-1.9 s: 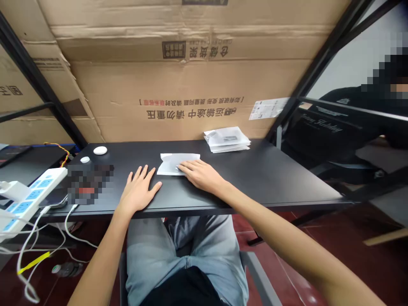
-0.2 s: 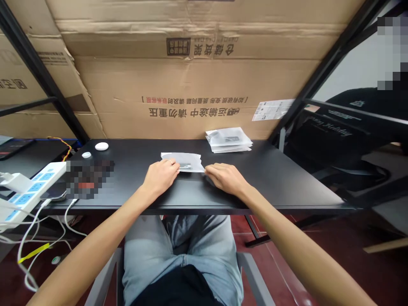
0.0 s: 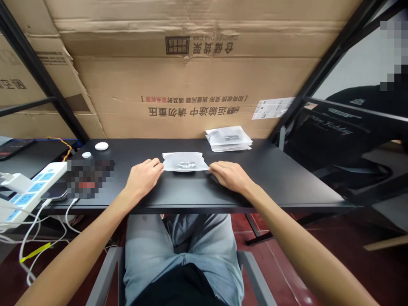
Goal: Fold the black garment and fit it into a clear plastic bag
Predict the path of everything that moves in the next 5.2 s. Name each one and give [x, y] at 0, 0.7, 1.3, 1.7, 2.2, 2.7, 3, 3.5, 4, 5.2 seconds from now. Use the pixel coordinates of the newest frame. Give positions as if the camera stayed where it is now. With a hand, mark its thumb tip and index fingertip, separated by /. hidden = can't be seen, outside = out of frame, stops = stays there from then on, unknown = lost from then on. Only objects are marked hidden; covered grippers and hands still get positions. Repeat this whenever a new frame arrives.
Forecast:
frosted plastic bag: [186, 162] [188, 164] [185, 161] [184, 160] [164, 162] [162, 158] [146, 150] [144, 146] stops
black garment: hidden hidden hidden [182, 170] [189, 191] [213, 191] [202, 185] [196, 179] [201, 176] [174, 173]
left hand: [162, 169]/[162, 172] [174, 163]/[174, 166] [168, 160]/[164, 161] [167, 164]/[165, 157] [139, 156]/[139, 152] [175, 163]/[167, 154] [155, 154]/[150, 146] [160, 145]/[153, 135] [196, 177]/[196, 175] [143, 166]/[141, 154]
right hand: [212, 169]/[212, 173] [208, 171]/[208, 169] [190, 171]/[181, 164] [189, 169]/[180, 166] [207, 191]/[195, 195] [225, 182]/[220, 187] [205, 187]/[208, 182] [202, 176]/[203, 175] [213, 176]/[209, 175] [205, 178]/[203, 182]

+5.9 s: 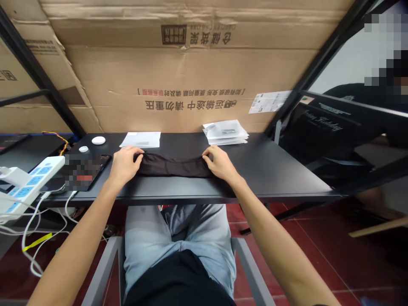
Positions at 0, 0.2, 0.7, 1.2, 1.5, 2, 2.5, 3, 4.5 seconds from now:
frosted plastic bag: [225, 129] [225, 129] [225, 129] [225, 129] [225, 129] [225, 129] [225, 129] [223, 128] [183, 159]
black garment: [173, 166] [177, 163] [178, 174] [180, 176] [179, 175] [182, 172] [181, 173] [181, 178] [181, 178]
left hand: [141, 154]/[144, 153] [135, 163]/[137, 161] [158, 180]/[155, 163] [157, 166]/[161, 154] [160, 165]/[169, 159] [164, 150]/[163, 140] [172, 179]/[167, 161] [172, 179]/[167, 161] [186, 169]/[187, 165]
right hand: [205, 154]/[203, 156] [213, 157]/[213, 157] [197, 184]/[194, 181] [206, 164]/[201, 159] [204, 163]/[200, 162] [194, 148]/[193, 140] [190, 174]/[189, 158] [230, 136]/[227, 130] [207, 168]/[202, 169]

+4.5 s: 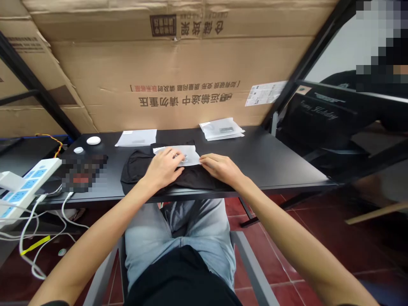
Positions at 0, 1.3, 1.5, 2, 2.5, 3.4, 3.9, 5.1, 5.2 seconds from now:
frosted plastic bag: [178, 156] [178, 156] [180, 156] [182, 155] [177, 156] [137, 134] [137, 137] stops
black garment: hidden hidden hidden [178, 157] [181, 161] [185, 167] [188, 170] [195, 167] [195, 167]
left hand: [182, 166]/[183, 162] [154, 164]/[155, 166] [167, 166]/[165, 162] [171, 149]/[170, 151] [169, 156]/[161, 167] [121, 133]/[121, 132] [120, 136]/[120, 138] [195, 158]/[200, 153] [190, 154]/[198, 148]
right hand: [203, 164]/[199, 165] [207, 160]/[205, 164] [206, 160]/[205, 163] [192, 163]/[182, 161] [184, 163]/[180, 163] [199, 166]/[186, 159] [202, 169]/[191, 163] [203, 164]/[201, 165] [202, 166]/[200, 168]

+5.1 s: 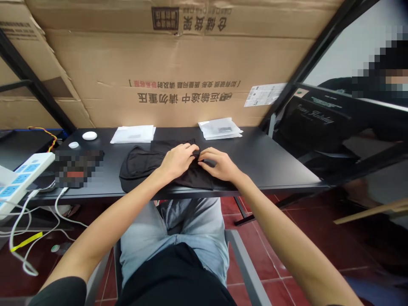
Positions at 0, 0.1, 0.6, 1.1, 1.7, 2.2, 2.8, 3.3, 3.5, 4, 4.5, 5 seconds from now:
black garment: [193, 165] [193, 165] [175, 159] [170, 157] [168, 157] [167, 174] [170, 170] [171, 164] [172, 167] [171, 165] [174, 166] [175, 168]
left hand: [193, 156]/[199, 151] [188, 152]/[196, 146] [160, 163]/[161, 154] [147, 148]/[148, 142] [140, 149]/[141, 144] [125, 175]/[128, 173] [150, 164]/[154, 156] [156, 135]/[158, 129] [160, 144]/[159, 134] [160, 167]/[152, 149] [169, 154]/[164, 142] [175, 173]/[174, 157]
right hand: [201, 162]/[199, 163] [200, 164]/[197, 166] [198, 165]/[196, 167] [198, 166]/[196, 168] [198, 151]/[196, 146] [209, 174]/[209, 173] [201, 163]/[197, 161] [196, 130]/[197, 135] [191, 143]/[189, 139] [188, 172]/[187, 149] [188, 168]/[186, 148] [217, 139]/[217, 125]

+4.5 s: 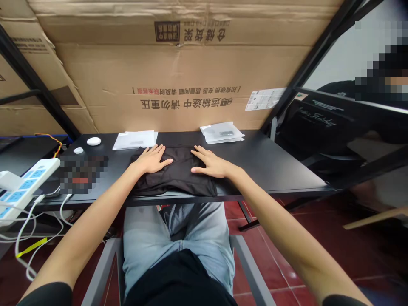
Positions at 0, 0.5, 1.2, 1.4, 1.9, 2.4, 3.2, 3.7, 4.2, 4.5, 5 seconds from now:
frosted plastic bag: [222, 132] [222, 132] [194, 133] [175, 155] [179, 159] [179, 159] [178, 158] [182, 158] [182, 159] [184, 158] [178, 158]
black garment: [177, 171] [175, 182] stops
left hand: [172, 159]/[167, 146] [179, 177]/[177, 162] [178, 175]/[173, 160] [172, 167]/[169, 157] [192, 169]/[195, 164] [200, 165]/[200, 167] [197, 165]/[195, 167] [164, 168]/[163, 170] [170, 164]/[168, 167] [170, 153]/[169, 155] [166, 156]/[157, 167]
right hand: [190, 172]/[189, 152] [219, 143]/[218, 129] [205, 142]/[201, 139] [190, 162]/[188, 160] [207, 171]/[201, 165] [209, 168]/[206, 168] [207, 167]/[205, 170] [209, 165]/[207, 169] [210, 166]/[207, 168] [202, 166]/[192, 162] [188, 167]/[181, 166]

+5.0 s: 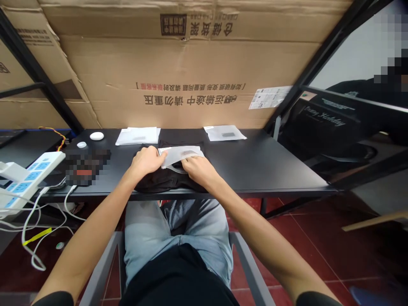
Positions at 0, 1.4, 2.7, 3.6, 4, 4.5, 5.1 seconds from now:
frosted plastic bag: [181, 155] [138, 132] stops
black garment: hidden [206, 158] [193, 160] [173, 158] [176, 158] [177, 164] [178, 178]
left hand: [168, 153]/[159, 164] [124, 128]/[123, 127] [182, 152]/[192, 144] [142, 154]/[138, 140] [146, 156]/[147, 151] [138, 170]/[139, 168] [158, 193]/[164, 171]
right hand: [190, 165]/[183, 163] [215, 159]/[207, 149] [208, 164]/[205, 165] [207, 166]/[204, 167] [204, 156]/[201, 149] [216, 169]/[216, 167] [201, 186]/[193, 172]

